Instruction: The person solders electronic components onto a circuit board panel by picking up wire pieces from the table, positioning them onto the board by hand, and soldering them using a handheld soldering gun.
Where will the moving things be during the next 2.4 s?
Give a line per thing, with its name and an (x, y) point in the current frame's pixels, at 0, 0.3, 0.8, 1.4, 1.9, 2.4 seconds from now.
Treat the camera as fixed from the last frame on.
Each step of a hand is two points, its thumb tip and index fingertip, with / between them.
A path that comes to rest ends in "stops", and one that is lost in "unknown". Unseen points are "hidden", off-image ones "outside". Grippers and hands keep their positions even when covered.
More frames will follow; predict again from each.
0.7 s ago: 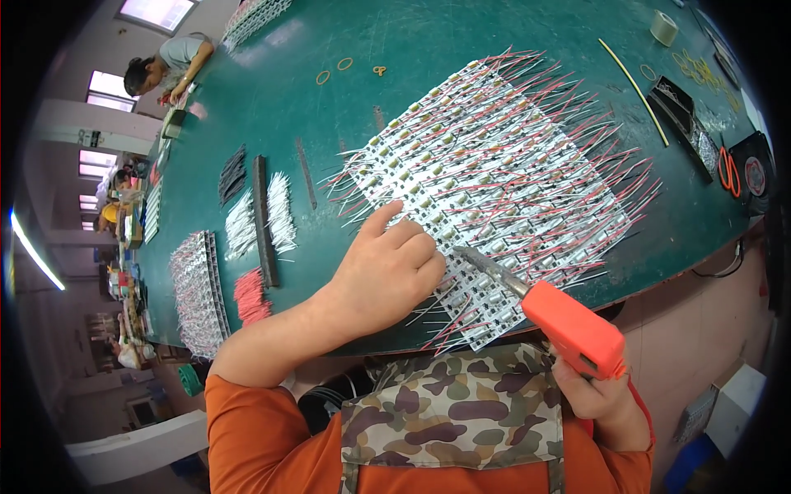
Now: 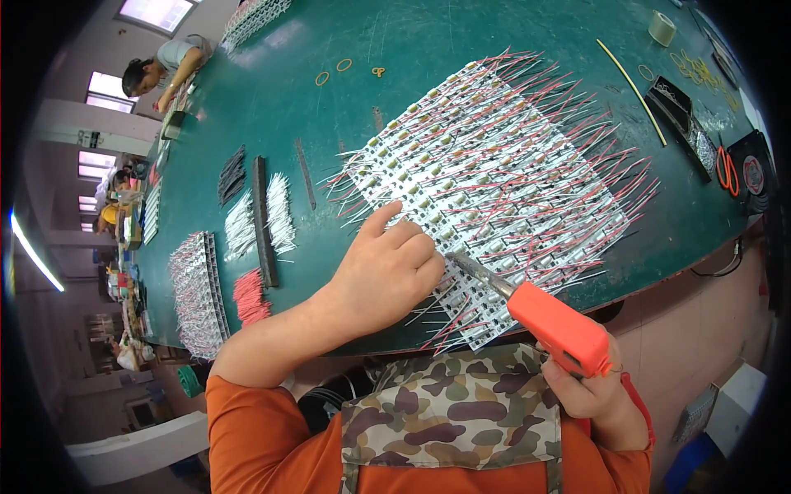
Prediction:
orange soldering gun: (552, 325) (553, 324) (569, 324) (570, 329) (560, 332) (556, 332)
right hand: (552, 364)/(558, 316) (552, 368)/(556, 321) (558, 372)/(568, 324) (558, 374)/(573, 324) (556, 367)/(567, 322) (551, 367)/(562, 324)

